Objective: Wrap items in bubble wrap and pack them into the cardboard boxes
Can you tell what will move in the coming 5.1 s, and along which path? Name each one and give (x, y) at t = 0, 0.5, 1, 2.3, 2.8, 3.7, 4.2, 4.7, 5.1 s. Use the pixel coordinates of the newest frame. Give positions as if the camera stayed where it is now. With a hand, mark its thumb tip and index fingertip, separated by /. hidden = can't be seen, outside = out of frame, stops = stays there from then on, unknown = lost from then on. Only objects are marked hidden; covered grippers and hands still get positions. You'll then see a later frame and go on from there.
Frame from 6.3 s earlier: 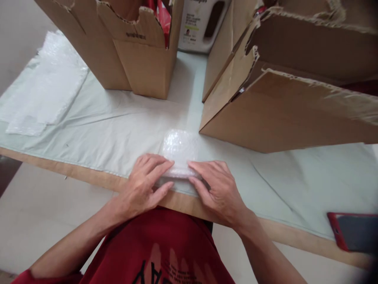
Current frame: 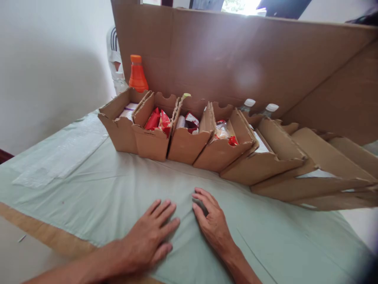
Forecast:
cardboard box with red snack bags: (155, 128) (150, 127) (197, 220) hidden (185, 175) stops
bubble wrap sheet: hidden hidden hidden hidden (63, 145) (132, 225) (132, 217) (128, 218) (125, 218)
left hand: (164, 245)/(180, 221) (147, 255)/(156, 237) (122, 226)/(112, 192) (134, 209)/(143, 193) (63, 167)/(70, 167) (114, 237)/(121, 229) (114, 234)/(121, 227) (112, 233)/(118, 228) (114, 231)/(117, 226)
right hand: (195, 202)/(190, 195) (158, 139)/(155, 140) (278, 245)/(282, 210) unknown

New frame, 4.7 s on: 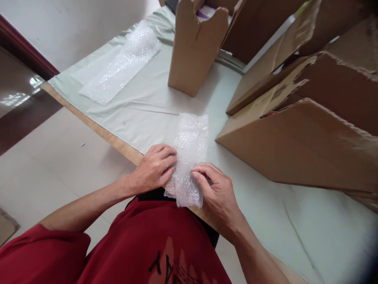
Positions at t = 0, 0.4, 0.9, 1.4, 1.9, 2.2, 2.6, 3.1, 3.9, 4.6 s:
bubble wrap sheet: (190, 159) (187, 158) (186, 159) (185, 158) (185, 158) (185, 158) (187, 149) (191, 148) (190, 148) (189, 144)
left hand: (174, 166)/(177, 164) (178, 165)/(177, 162) (175, 156)/(175, 163) (196, 150)/(204, 140) (192, 151)/(200, 138) (192, 151)/(200, 138) (192, 152)/(200, 136) (189, 176)/(195, 165) (179, 169)/(186, 160) (182, 152)/(189, 144)
right hand: (196, 174)/(193, 178) (188, 175)/(180, 167) (190, 177)/(185, 169) (178, 187)/(181, 165) (211, 198)/(197, 189) (196, 200)/(186, 197) (201, 172)/(192, 173) (200, 167)/(194, 171) (197, 169)/(188, 164) (200, 170)/(188, 165)

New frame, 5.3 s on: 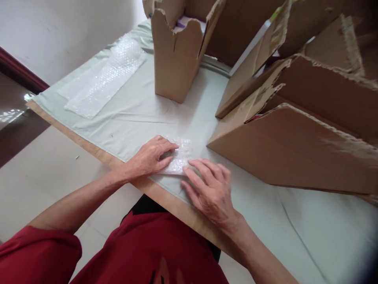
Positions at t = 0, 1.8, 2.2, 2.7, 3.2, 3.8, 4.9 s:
cardboard box with red snack bags: (298, 130) (333, 146) (323, 144) (295, 141) (242, 176) (280, 183) (219, 124)
bubble wrap sheet: (178, 156) outside outside (345, 158) (310, 205) (314, 208) (213, 151)
left hand: (169, 155)/(179, 149) (285, 139)/(367, 132) (281, 137)/(365, 140) (237, 153)/(232, 103) (192, 183)/(179, 159) (222, 165)/(217, 136) unknown

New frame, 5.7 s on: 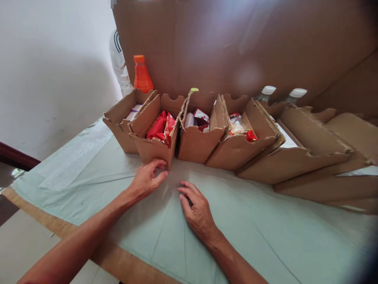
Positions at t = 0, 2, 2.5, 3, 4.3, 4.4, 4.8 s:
cardboard box with white and purple cartons: (127, 120) (229, 189) (246, 177) stops
bubble wrap sheet: (80, 154) (80, 154) (81, 147) (101, 156) (218, 260) (221, 262) (216, 256)
left hand: (164, 169)/(164, 167) (164, 193)/(171, 170) (83, 165)/(81, 161) (82, 173)/(82, 177) unknown

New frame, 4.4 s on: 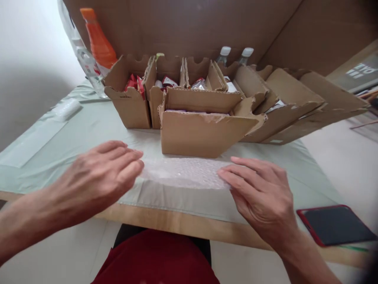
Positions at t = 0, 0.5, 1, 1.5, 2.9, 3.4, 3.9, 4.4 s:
bubble wrap sheet: (182, 172) (186, 175) (186, 172) (186, 179) (171, 170) (170, 169) (171, 177) (169, 191)
right hand: (231, 175)/(215, 174) (206, 186)/(198, 173) (221, 193)/(221, 175) (227, 180)/(229, 182) (187, 184)/(183, 176) (189, 185)/(185, 175) (193, 173)/(199, 176) (198, 182)/(203, 179)

